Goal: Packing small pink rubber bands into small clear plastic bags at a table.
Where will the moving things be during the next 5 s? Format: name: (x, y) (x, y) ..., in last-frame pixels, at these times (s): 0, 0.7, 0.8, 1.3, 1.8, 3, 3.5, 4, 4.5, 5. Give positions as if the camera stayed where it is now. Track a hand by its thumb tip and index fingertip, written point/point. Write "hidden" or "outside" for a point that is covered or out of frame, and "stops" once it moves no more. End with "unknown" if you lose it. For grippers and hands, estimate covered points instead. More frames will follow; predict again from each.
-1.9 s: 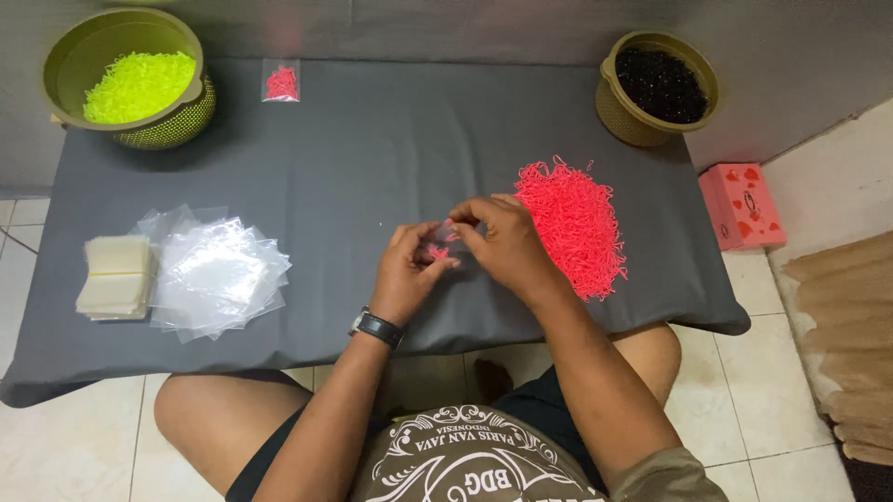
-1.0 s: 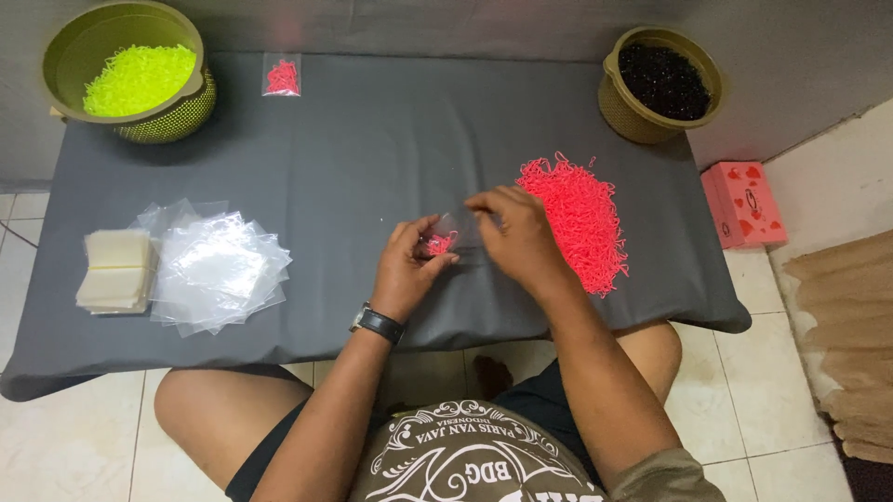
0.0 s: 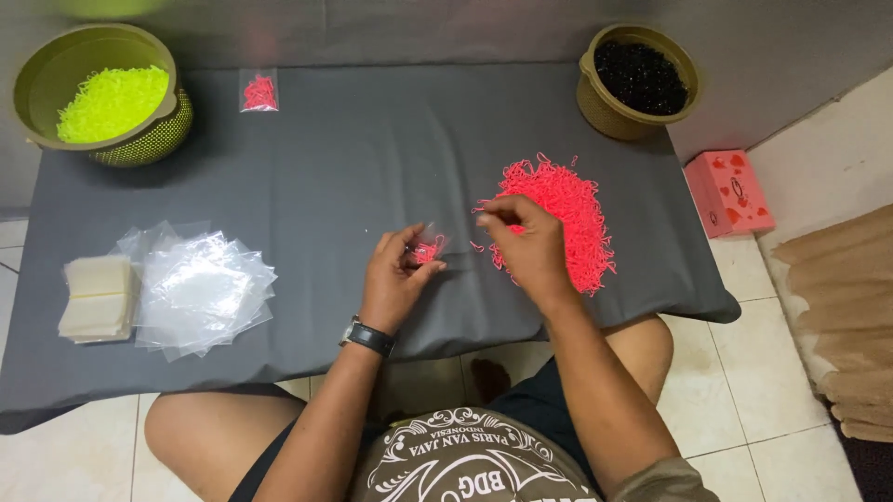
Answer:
right hand: (483, 221)/(484, 208) (514, 244)/(516, 235) (517, 237)/(517, 230) (472, 207)/(480, 193) (505, 222)/(513, 205) (455, 213)/(448, 203) (527, 224)/(527, 218) (464, 214)/(462, 208) (518, 238)/(519, 227) (451, 216)/(449, 207)

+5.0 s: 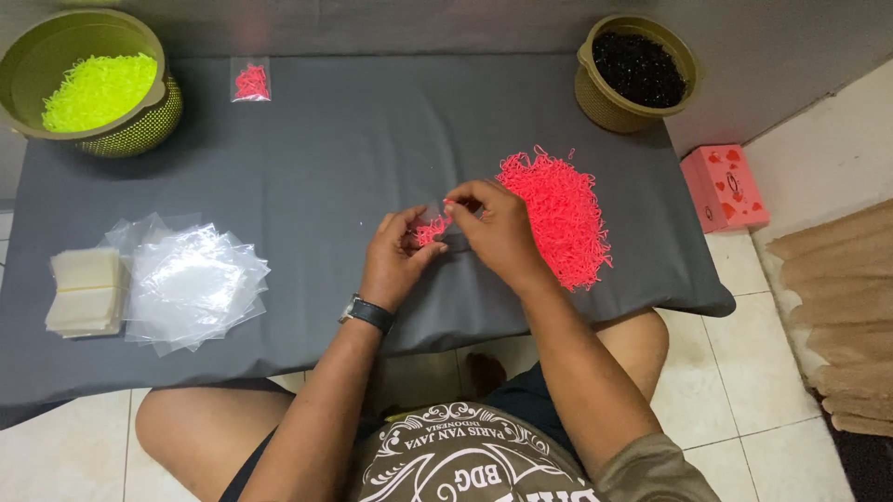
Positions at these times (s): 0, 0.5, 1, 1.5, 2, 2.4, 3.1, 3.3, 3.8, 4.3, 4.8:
left hand: (446, 248)/(422, 208) (445, 247)/(423, 208) (445, 246)/(421, 206) (445, 247)/(421, 207) (446, 248)/(422, 207) (443, 246)/(417, 206) (433, 239)/(425, 217) (438, 247)/(428, 227) (442, 252)/(434, 227) (434, 240)/(430, 222) (443, 251)/(438, 234)
right hand: (449, 210)/(448, 201) (451, 213)/(445, 207) (455, 223)/(451, 203) (493, 240)/(492, 225) (454, 204)/(457, 191) (494, 204)/(495, 193) (515, 227)/(509, 218) (502, 221)/(499, 212) (447, 208)/(439, 200) (512, 230)/(510, 219) (455, 218)/(456, 208)

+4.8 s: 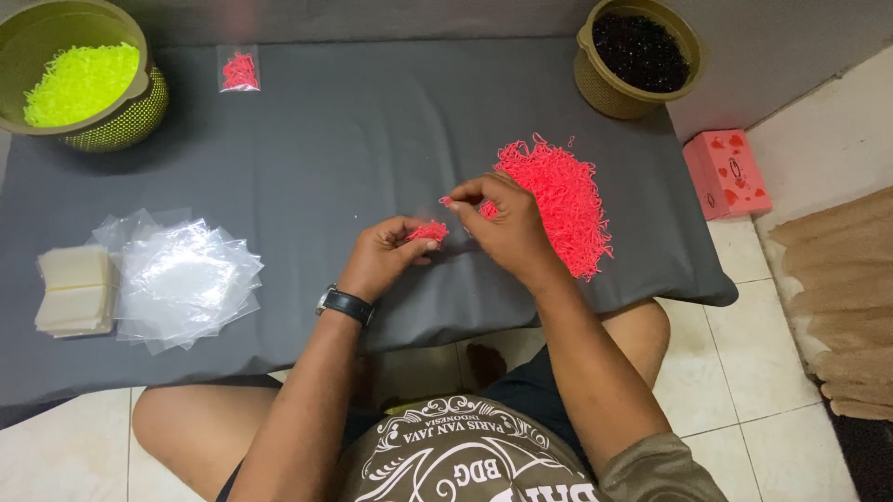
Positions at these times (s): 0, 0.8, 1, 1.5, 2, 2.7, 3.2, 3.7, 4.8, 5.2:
small clear plastic bag of pink rubber bands: (430, 227) (426, 224) (427, 225) (373, 178) (275, 79) (274, 50) (270, 50) (275, 65) stops
small clear plastic bag: hidden hidden hidden hidden hidden hidden hidden hidden (290, 242) (421, 270)
left hand: (439, 243)/(434, 225) (434, 241)/(430, 220) (434, 241)/(430, 220) (384, 190)/(378, 180) (288, 109)/(256, 84) (340, 119)/(313, 94) (338, 121)/(309, 87) (369, 210)/(359, 187) (290, 247)/(299, 249) (419, 255)/(402, 223)
right hand: (451, 208)/(451, 198) (455, 209)/(433, 199) (450, 214)/(429, 198) (431, 260)/(424, 225) (421, 265)/(415, 235) (421, 265)/(414, 240) (422, 264)/(415, 240) (438, 256)/(454, 220) (448, 245)/(447, 220) (433, 246)/(432, 253)

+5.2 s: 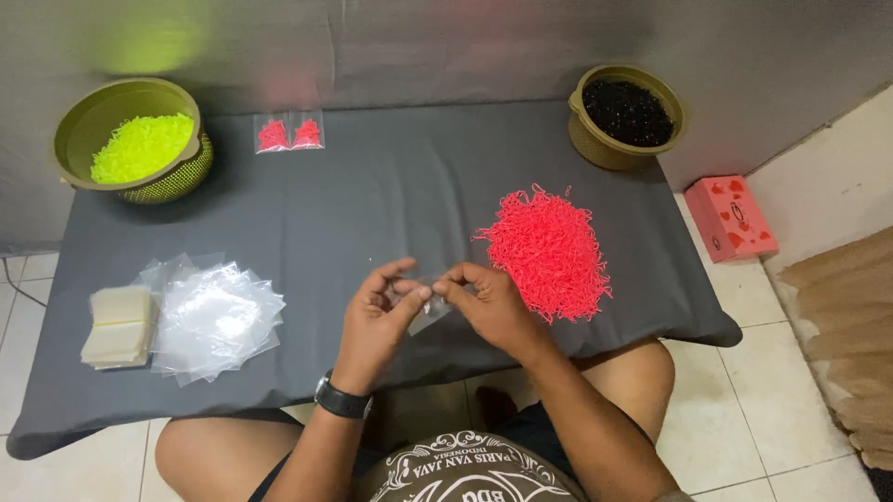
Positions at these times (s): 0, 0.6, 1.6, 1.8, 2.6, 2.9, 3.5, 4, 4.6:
small clear plastic bag: (427, 305) (436, 294) (444, 279) (422, 275) (426, 266) stops
pinch of pink rubber bands: hidden hidden hidden hidden hidden (510, 232) (444, 247) (440, 261) (432, 274)
left hand: (425, 292)/(410, 263) (429, 289)/(426, 276) (443, 297)/(437, 255) (432, 287)/(417, 247) (437, 283)/(423, 246) (439, 285)/(425, 246) stops
right hand: (438, 284)/(438, 290) (451, 287)/(455, 281) (467, 276)/(460, 264) (516, 266)/(528, 248) (508, 249)/(508, 242) (506, 243)/(506, 233) (457, 255)/(446, 254) (450, 255)/(446, 251) (501, 211)/(499, 199)

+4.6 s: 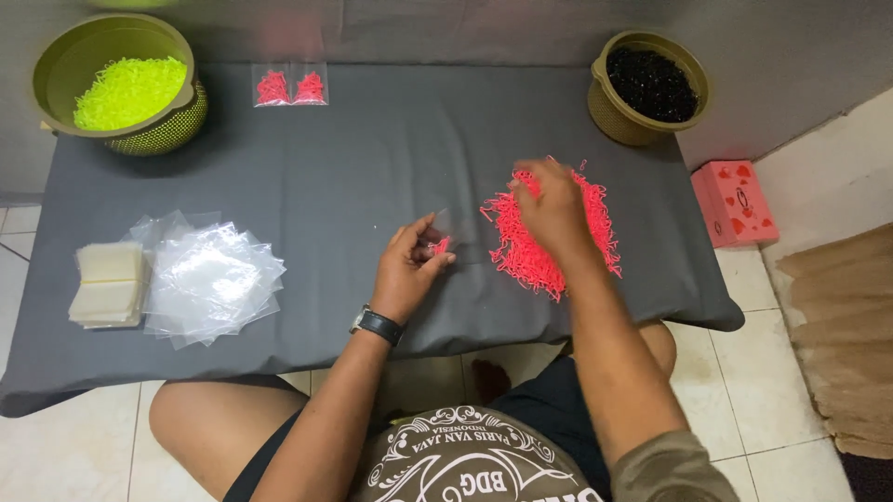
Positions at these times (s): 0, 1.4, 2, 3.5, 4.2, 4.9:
right hand: (517, 185)/(515, 171) (468, 227)/(463, 216) (469, 218)/(464, 214) (492, 216)/(487, 205) (545, 231)/(542, 225) (520, 217)/(523, 202)

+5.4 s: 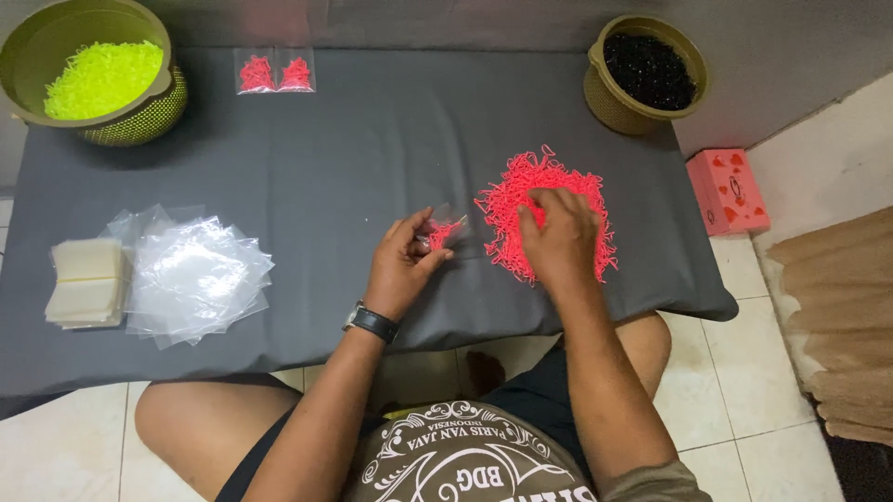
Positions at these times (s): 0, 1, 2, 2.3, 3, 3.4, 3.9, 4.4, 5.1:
small clear plastic bag: (442, 230) (443, 232) (441, 231) (441, 229) (426, 225) (413, 222) (424, 227) (434, 234) (439, 230)
pinch of pink rubber bands: hidden (481, 209) (455, 223) (451, 223) hidden hidden hidden hidden hidden
left hand: (448, 255)/(428, 210) (450, 256)/(431, 212) (449, 255)/(429, 210) (449, 254)/(430, 210) (441, 246)/(416, 207) (430, 237)/(418, 222) (434, 240)/(428, 231) (444, 252)/(440, 235) (442, 243)/(441, 239)
right hand: (521, 212)/(526, 199) (484, 219)/(486, 198) (465, 222)/(457, 217) (465, 221)/(458, 217) (451, 239)/(443, 218) (464, 240)/(457, 235) (466, 226)/(460, 216) (459, 220)/(449, 216) (499, 236)/(494, 227)

